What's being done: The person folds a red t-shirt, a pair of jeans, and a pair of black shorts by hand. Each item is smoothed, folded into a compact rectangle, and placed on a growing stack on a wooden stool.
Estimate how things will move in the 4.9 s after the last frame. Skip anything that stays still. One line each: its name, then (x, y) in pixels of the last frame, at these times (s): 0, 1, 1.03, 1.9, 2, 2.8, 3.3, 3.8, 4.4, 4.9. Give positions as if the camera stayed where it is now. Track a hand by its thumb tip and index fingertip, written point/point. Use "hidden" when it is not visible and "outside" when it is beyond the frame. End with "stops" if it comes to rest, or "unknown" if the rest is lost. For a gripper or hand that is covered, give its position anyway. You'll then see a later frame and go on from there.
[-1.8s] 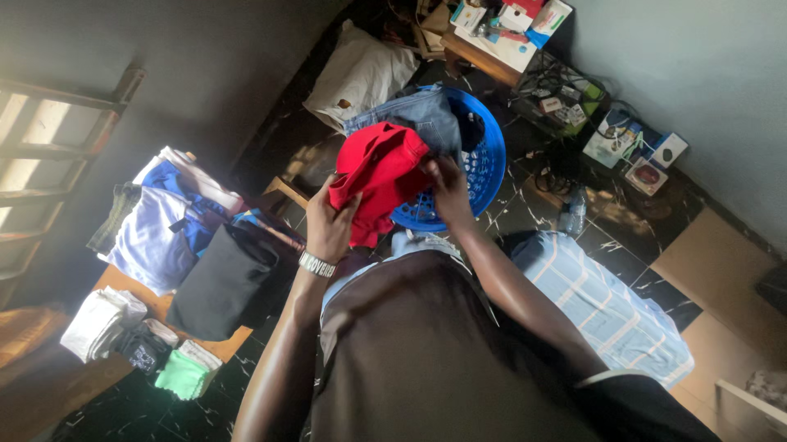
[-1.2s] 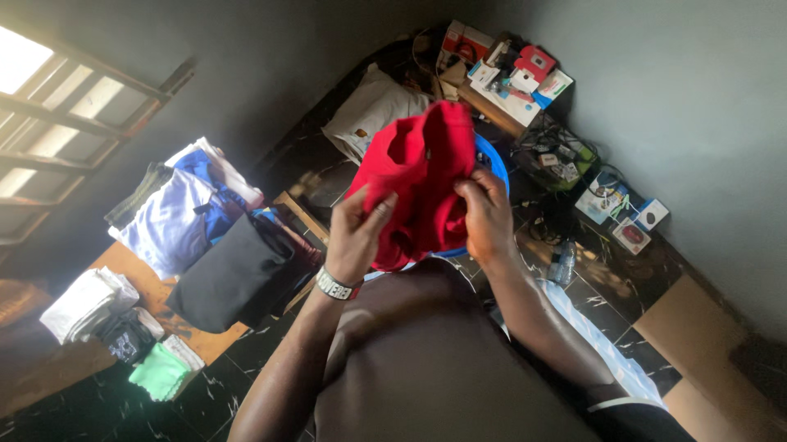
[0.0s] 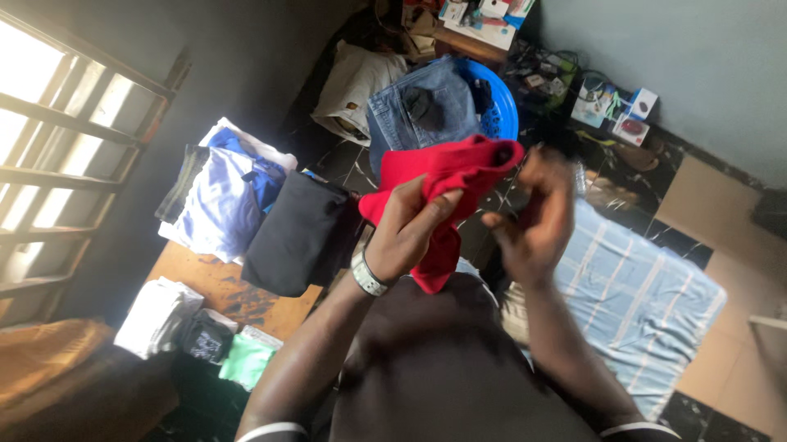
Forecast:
red t-shirt: (443, 190) (588, 177) (589, 175) (607, 188) (607, 192) (513, 202) (447, 259) (505, 196) (487, 196) (513, 173)
left hand: (449, 198)/(462, 193) (476, 187)/(496, 160) (482, 198)/(495, 164) (452, 201)/(473, 171) (479, 228)/(472, 174) (473, 159)/(484, 154) (477, 212)/(490, 215) (438, 213)/(464, 193) (438, 186)/(438, 196) (433, 192)/(431, 194)
right hand: (486, 223)/(520, 172) (633, 172)/(676, 147) (637, 168)/(676, 146) (678, 206)/(708, 187) (683, 209)/(708, 183) (484, 283)/(516, 215) (513, 278)/(506, 226) (548, 209)/(539, 202) (553, 213)/(540, 214) (576, 191)/(548, 175)

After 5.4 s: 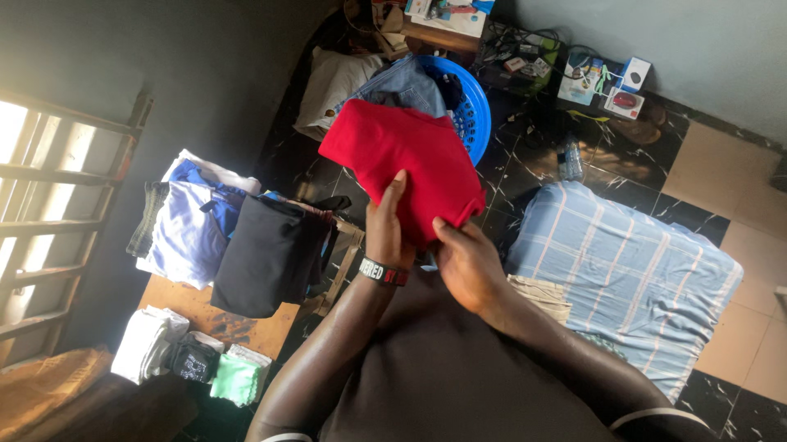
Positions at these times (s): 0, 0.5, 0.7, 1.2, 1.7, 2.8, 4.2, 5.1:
red t-shirt: (409, 163) (403, 181) (425, 196) (453, 188) (499, 180) (495, 211) (442, 217) (373, 220)
left hand: (401, 177)/(409, 167) (410, 193)/(415, 189) (467, 209)/(460, 186) (422, 207)/(408, 195) (423, 256)/(434, 230) (397, 170)/(397, 172) (375, 205)/(407, 194) (310, 263)/(318, 242)
right hand: (446, 220)/(436, 200) (503, 175)/(489, 169) (456, 183)/(458, 179) (484, 187)/(459, 179) (509, 165)/(484, 152) (500, 193)/(478, 180) (470, 201)/(452, 188) (401, 172)/(386, 172)

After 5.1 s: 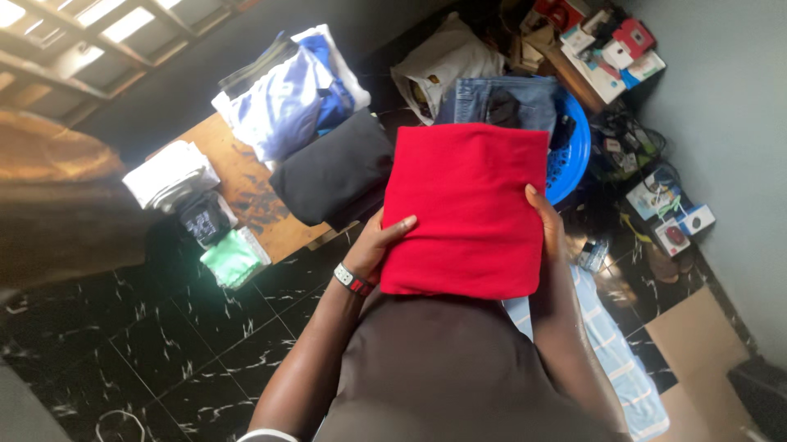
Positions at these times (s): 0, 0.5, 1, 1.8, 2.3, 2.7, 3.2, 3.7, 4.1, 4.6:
red t-shirt: (465, 211) (379, 197) (337, 155) (335, 165) (336, 165) (338, 174) stops
small dark bundled cloth: (502, 108) (502, 108) (502, 108) (502, 108) (502, 108) (502, 108) (502, 108) (502, 108) (502, 108) (521, 111)
left hand: (411, 216)/(418, 200) (303, 212)/(310, 192) (281, 183)/(291, 180) (329, 177)/(304, 146) (333, 179)/(306, 149) (345, 192)/(340, 178) (418, 243)/(423, 230) (497, 211)/(499, 193) (522, 178)/(517, 165) (520, 163)/(510, 153)
right hand: (531, 189)/(509, 179) (409, 176)/(417, 145) (349, 122)/(357, 100) (358, 127)/(367, 111) (354, 125)/(367, 108) (447, 176)/(452, 170) (487, 250)/(491, 248) (518, 201)/(523, 199) (534, 151)/(540, 148) (523, 121)/(531, 114)

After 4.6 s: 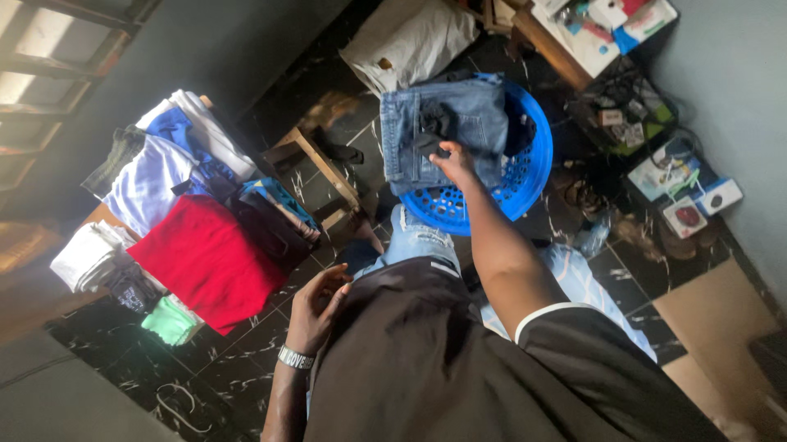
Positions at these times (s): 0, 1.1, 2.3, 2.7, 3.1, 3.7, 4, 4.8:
blue jeans: (443, 133) (446, 140) (405, 164) (372, 242) (390, 365) (394, 402) (386, 372) (371, 361)
left hand: (347, 289)/(344, 268) (370, 283)/(367, 261) (362, 302)/(349, 267) (332, 341)/(314, 303) outside/(305, 433) outside outside (267, 422)/(285, 356)
right hand: (425, 155)/(438, 141) (487, 174)/(514, 161) (400, 223)/(403, 195) (343, 332)/(351, 299) (542, 404)/(517, 397) (387, 361)/(398, 335) (408, 371)/(422, 341) outside

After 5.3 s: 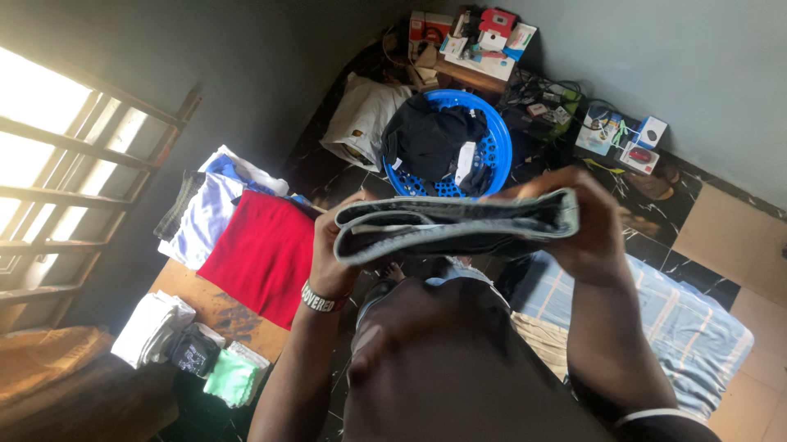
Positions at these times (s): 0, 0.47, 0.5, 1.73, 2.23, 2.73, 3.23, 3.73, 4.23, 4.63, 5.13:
blue jeans: (455, 231) (498, 187) (500, 188) (467, 150) (454, 254) (452, 224) (441, 208) (440, 188) (447, 165) (458, 188) (524, 178)
left hand: (388, 233)/(389, 215) (415, 212)/(420, 174) (416, 208)/(420, 174) unknown
right hand: (532, 234)/(536, 196) (536, 224)/(555, 171) (540, 229)/(558, 175) (469, 229)/(453, 224) (503, 278)/(482, 277) (487, 205)/(460, 207) (536, 178)/(495, 174) (512, 178)/(522, 167) (526, 155)/(549, 153) (559, 181)/(577, 162) (450, 228)/(455, 207)

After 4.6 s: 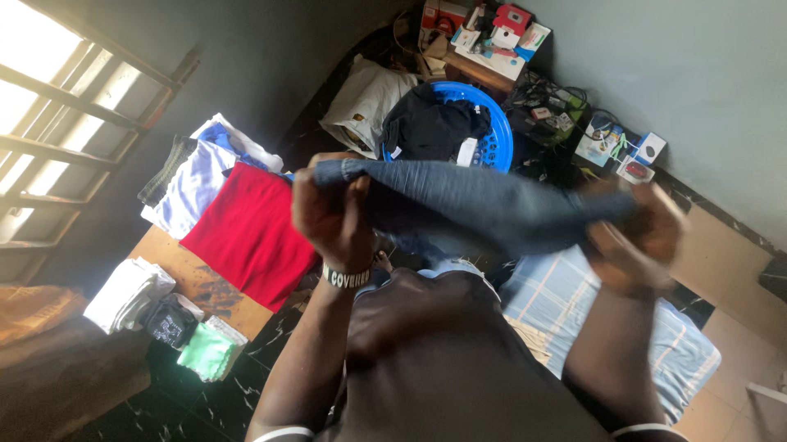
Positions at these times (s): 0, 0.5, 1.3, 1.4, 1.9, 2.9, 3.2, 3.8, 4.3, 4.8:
blue jeans: (473, 206) (541, 200) (493, 202) (484, 203) (418, 194) (387, 230) (373, 232) (344, 213) (379, 211) (319, 228)
left hand: (360, 170)/(342, 168) (500, 77)/(462, 64) (392, 207)/(392, 190) (399, 211)/(413, 198) (360, 206)/(393, 194) (302, 241)/(314, 217) (300, 251)/(297, 233) (278, 261)/(267, 250) (327, 265)/(322, 259) (257, 291)/(259, 278)
right hand: (577, 206)/(595, 188) (456, 238)/(462, 216) (460, 236)/(462, 210) (458, 243)/(459, 217) (443, 248)/(439, 220) (448, 201)/(436, 193) (432, 191)/(427, 180) (387, 145)/(376, 150) (412, 144)/(399, 142) (354, 153)/(355, 169)

